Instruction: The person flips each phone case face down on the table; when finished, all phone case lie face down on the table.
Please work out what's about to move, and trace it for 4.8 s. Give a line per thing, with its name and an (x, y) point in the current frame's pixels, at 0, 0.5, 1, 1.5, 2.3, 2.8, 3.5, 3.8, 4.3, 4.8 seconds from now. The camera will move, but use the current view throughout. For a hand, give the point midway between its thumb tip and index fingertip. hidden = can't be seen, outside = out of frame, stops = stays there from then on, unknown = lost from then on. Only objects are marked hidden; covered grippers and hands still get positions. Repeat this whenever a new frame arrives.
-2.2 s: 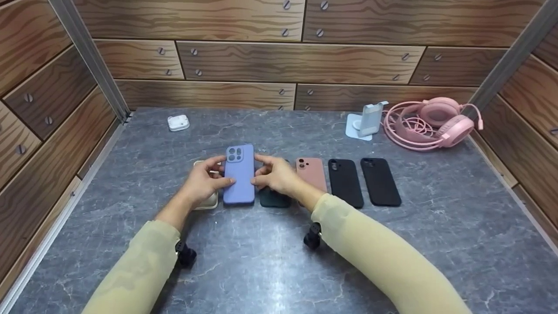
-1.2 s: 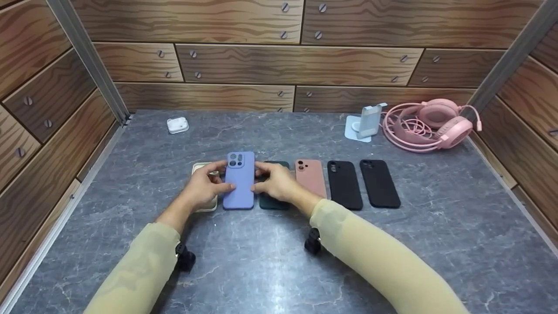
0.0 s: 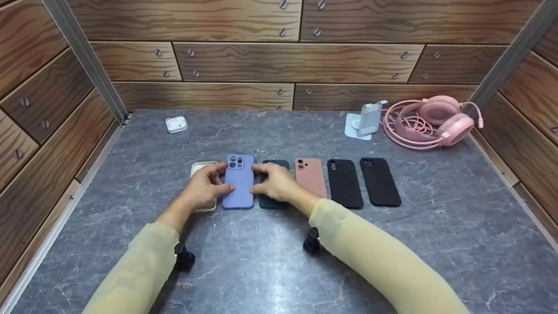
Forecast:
left hand: (240, 179) (240, 180) (237, 173) (208, 168) (205, 181) stops
right hand: (260, 181) (260, 181) (260, 176) (238, 172) (227, 184) (224, 189) stops

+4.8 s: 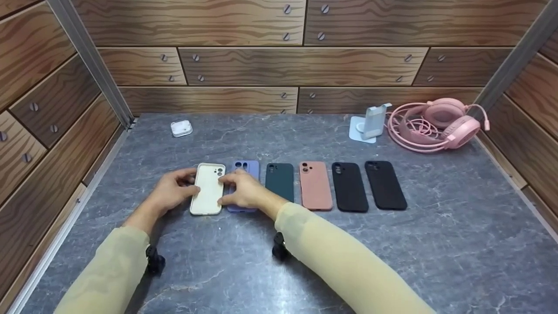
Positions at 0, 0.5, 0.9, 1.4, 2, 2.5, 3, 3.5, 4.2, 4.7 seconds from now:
cream white phone case: (208, 188) (210, 185) (211, 183) (216, 182) (221, 181) (227, 182) (227, 181) (218, 177) (211, 181) (210, 183)
left hand: (210, 183) (214, 175) (217, 173) (221, 176) (231, 182) (238, 183) (237, 184) (226, 181) (216, 179) (215, 182)
right hand: (229, 195) (230, 195) (230, 194) (231, 181) (237, 169) (239, 169) (240, 169) (235, 166) (235, 177) (236, 181)

